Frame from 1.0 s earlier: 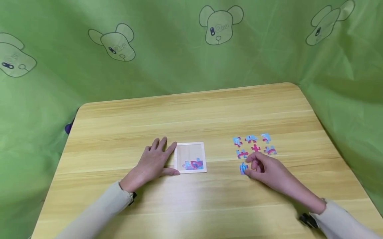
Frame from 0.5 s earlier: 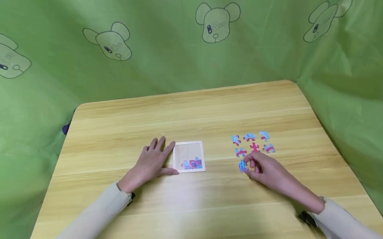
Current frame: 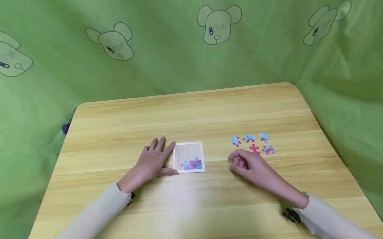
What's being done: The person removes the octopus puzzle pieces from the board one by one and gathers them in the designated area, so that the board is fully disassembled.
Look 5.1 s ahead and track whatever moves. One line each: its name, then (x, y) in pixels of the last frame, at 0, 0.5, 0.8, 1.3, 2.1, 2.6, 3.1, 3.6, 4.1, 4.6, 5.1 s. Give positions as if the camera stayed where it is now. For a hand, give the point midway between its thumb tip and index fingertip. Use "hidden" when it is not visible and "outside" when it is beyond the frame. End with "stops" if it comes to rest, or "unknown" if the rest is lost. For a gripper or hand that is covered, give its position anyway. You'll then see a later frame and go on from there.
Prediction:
blue and pink edge puzzle piece: (187, 165) (187, 165) (187, 165) (187, 165) (187, 165) (186, 165) (208, 163) (241, 166) (259, 168) stops
right hand: (238, 163) (210, 160) (202, 160) (203, 162) (201, 163) (200, 162) (221, 160) (254, 161) (273, 164) (271, 162) (269, 167)

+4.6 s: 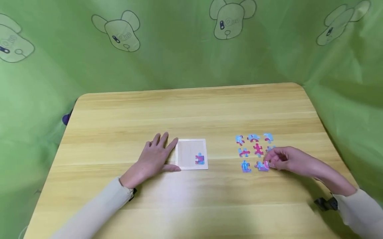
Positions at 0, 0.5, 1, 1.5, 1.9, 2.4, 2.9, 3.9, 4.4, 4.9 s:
pink and blue corner puzzle piece: (200, 159) (200, 159) (200, 159) (200, 159) (200, 159) (200, 159) (199, 160) (199, 161) (199, 161) (212, 159)
right hand: (275, 162) (272, 167) (269, 163) (255, 159) (231, 158) (212, 157) (209, 160) (209, 158) (210, 157) (223, 156)

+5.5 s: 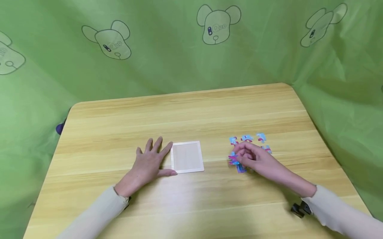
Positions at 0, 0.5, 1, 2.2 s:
pink and blue corner puzzle piece: (234, 159) (260, 159) (273, 164) hidden
right hand: (244, 155) (270, 155) (282, 159) unknown

